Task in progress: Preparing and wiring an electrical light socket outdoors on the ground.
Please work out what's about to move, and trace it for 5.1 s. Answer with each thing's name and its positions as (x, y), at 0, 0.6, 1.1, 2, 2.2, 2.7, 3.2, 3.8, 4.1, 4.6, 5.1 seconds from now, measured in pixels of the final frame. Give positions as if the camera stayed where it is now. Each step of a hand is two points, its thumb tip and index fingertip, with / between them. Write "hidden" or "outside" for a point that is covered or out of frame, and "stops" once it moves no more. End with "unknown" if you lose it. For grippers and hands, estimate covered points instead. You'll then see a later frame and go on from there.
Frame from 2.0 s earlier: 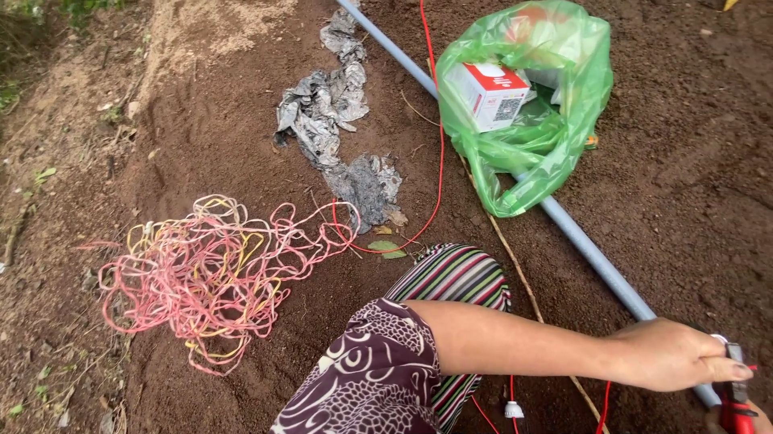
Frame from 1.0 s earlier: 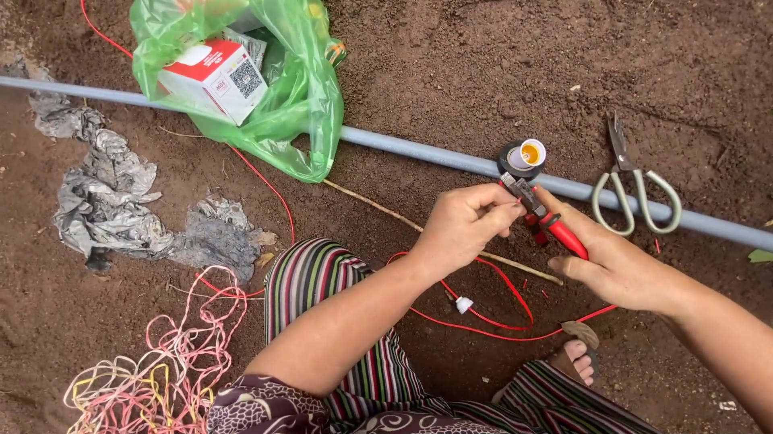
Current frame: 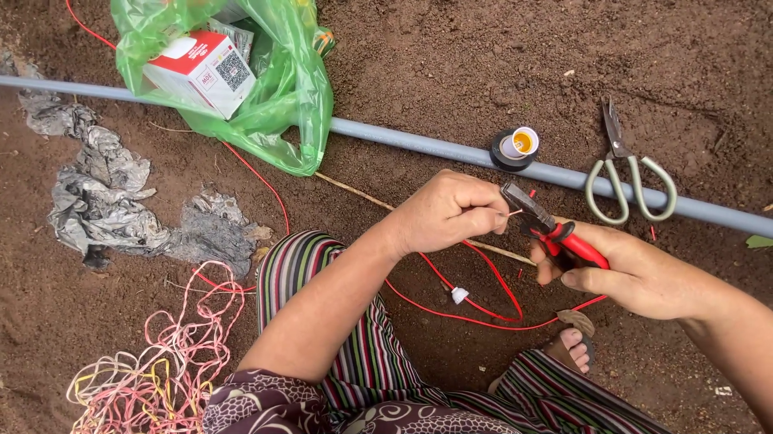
red-handled pliers: (553, 231) (632, 165) (580, 176) (570, 149) (551, 170) (511, 184) (515, 178) (511, 175) (511, 176) (517, 172) (529, 191)
red electrical wire: (498, 275) (501, 270) (504, 270) (500, 262) (487, 253) (481, 253) (482, 255) (485, 256) (486, 256) (492, 251) (472, 258)
left hand: (497, 219)/(501, 229) (495, 214)/(504, 220) (500, 209)/(513, 217) (498, 176)/(500, 177) (474, 159)/(477, 159) (473, 159)/(476, 158) (480, 166)/(482, 165) (468, 159)/(479, 162) (467, 158)/(478, 161) (475, 158)/(484, 149) (485, 182)/(483, 188)
right hand: (579, 283)/(536, 257) (622, 215)/(603, 175) (579, 220)/(560, 190) (555, 191)/(555, 134) (551, 214)/(547, 140) (515, 218)/(511, 151) (523, 215)/(516, 149) (521, 207)/(516, 141) (517, 202)/(509, 148) (516, 208)/(504, 189) (542, 220)/(513, 168)

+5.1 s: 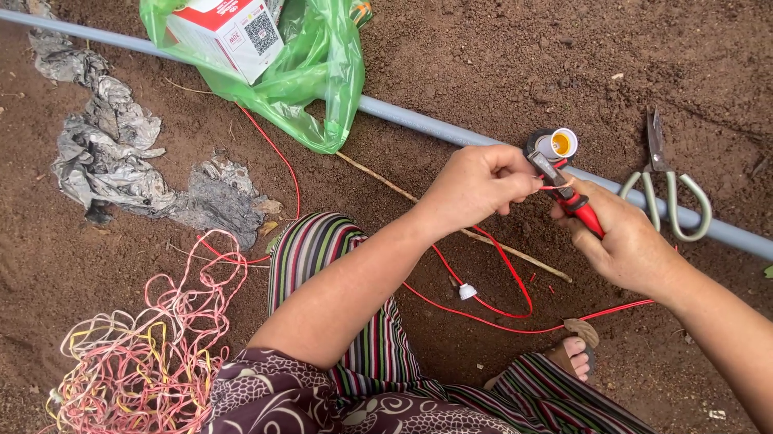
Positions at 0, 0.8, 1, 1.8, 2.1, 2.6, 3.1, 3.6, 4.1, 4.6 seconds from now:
red electrical wire: (507, 263) (510, 267) (510, 266) (512, 266) (515, 265) (518, 263) (515, 266) (517, 265) (520, 264) (524, 264)
left hand: (532, 185)/(528, 191) (523, 192)/(514, 195) (522, 188)/(514, 194) (521, 189)/(513, 193) (522, 188)/(514, 192) (525, 181)/(525, 186) (520, 192)/(515, 194) (517, 190)/(512, 194) (518, 190)/(514, 192) (526, 192)/(520, 202)

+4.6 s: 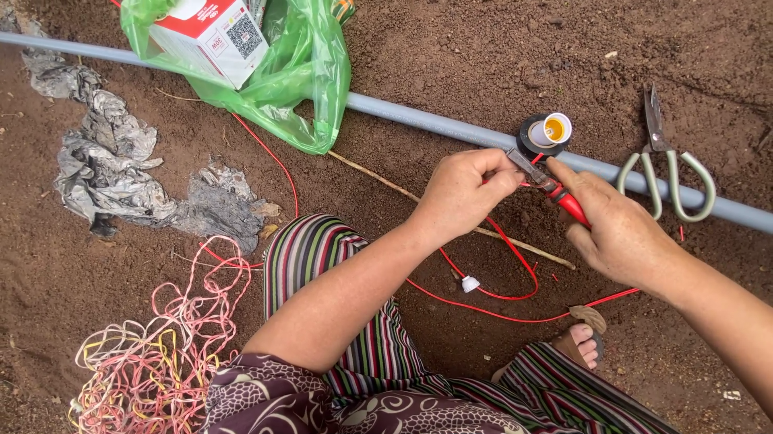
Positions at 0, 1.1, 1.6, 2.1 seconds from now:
red-handled pliers: (554, 189) (561, 208) (559, 222) (565, 240)
red electrical wire: (517, 253) (506, 267) (527, 273) (531, 275)
left hand: (514, 179)/(510, 190) (513, 191)/(507, 202) (533, 195)/(528, 215) (528, 217)/(519, 233)
right hand: (581, 229)/(555, 161) (584, 246)/(544, 181) (568, 252)/(547, 218) (571, 276)/(554, 266)

